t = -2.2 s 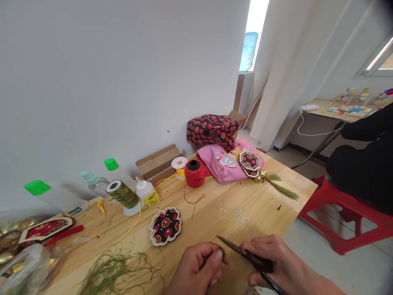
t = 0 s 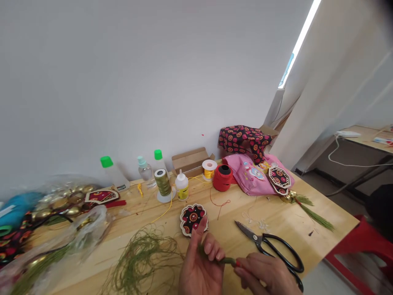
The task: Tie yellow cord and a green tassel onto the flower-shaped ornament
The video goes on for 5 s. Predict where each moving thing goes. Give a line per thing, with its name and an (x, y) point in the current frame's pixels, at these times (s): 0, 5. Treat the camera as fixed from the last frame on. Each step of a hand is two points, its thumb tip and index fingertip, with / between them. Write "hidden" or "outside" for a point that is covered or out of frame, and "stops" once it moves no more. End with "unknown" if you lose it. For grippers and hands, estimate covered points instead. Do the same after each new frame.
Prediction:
black-handled scissors: (264, 242) (267, 230)
green tassel with red top: (226, 261) (238, 262)
left hand: (197, 230)/(204, 222) (252, 280)/(245, 243)
right hand: (237, 265)/(242, 285) (274, 244)/(257, 226)

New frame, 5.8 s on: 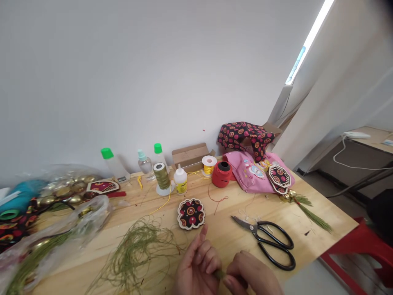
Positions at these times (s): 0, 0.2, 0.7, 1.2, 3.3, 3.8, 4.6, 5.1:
green tassel with red top: (220, 275) (224, 259) (188, 292) (172, 271) hidden hidden (195, 218) (197, 225)
left hand: (197, 238)/(204, 224) (175, 241)/(179, 227) (201, 260)/(213, 268) (185, 277)/(185, 231) unknown

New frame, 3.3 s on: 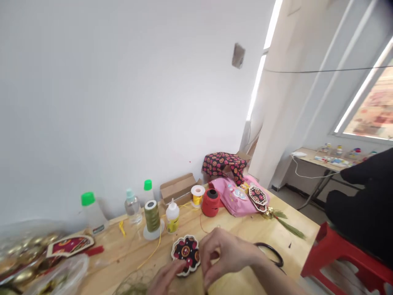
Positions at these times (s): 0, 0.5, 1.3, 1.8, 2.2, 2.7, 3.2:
green tassel with red top: hidden hidden (202, 256) (206, 265) (204, 262) (213, 259) (224, 265)
pile of loose green threads: (132, 288) (132, 288) (132, 288) outside outside outside outside
right hand: (207, 290)/(206, 279) (186, 277)/(185, 275) (205, 232)/(206, 236) (203, 243)/(205, 247) (202, 241)/(204, 245) (214, 231)/(216, 235) (221, 234)/(222, 239)

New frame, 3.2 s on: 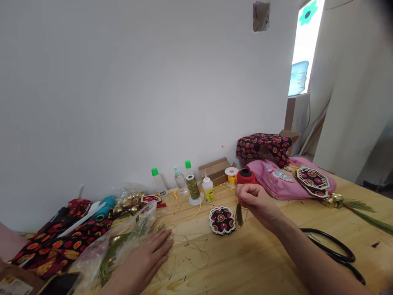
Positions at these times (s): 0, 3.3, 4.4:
green tassel with red top: (239, 214) (255, 243) (255, 243)
flower-shaped fabric ornament: (222, 220) (222, 220) (205, 228)
pile of loose green threads: (157, 258) hidden (145, 253)
left hand: (166, 260)/(178, 241) (170, 246)/(182, 226) unknown
right hand: (240, 195)/(244, 201) (224, 187)/(221, 181) (215, 251)/(199, 208)

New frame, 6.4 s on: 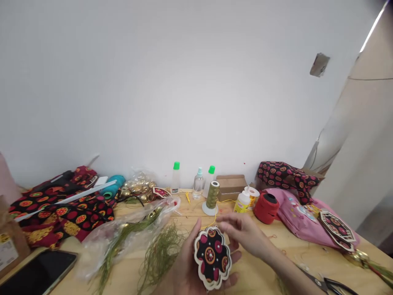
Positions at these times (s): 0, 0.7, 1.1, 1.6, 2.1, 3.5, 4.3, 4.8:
flower-shaped fabric ornament: (212, 256) (184, 230) (183, 228) (200, 244) (215, 260) (209, 245) (207, 246) (206, 248)
yellow cord: (225, 202) (221, 204) (232, 204) (244, 177) (254, 208) (278, 160) (288, 98) (328, 88)
left hand: (204, 223)/(225, 232) (172, 212)/(185, 205) (172, 212)/(184, 204) (195, 218)/(208, 212) (210, 228)/(228, 229) (204, 219)/(217, 220) (204, 221)/(215, 220) (207, 227)/(209, 220)
right hand: (219, 222)/(215, 222) (215, 220)/(214, 225) (231, 203)/(229, 206) (253, 156)/(254, 156) (249, 206)/(249, 201) (280, 119)/(275, 124) outside unknown

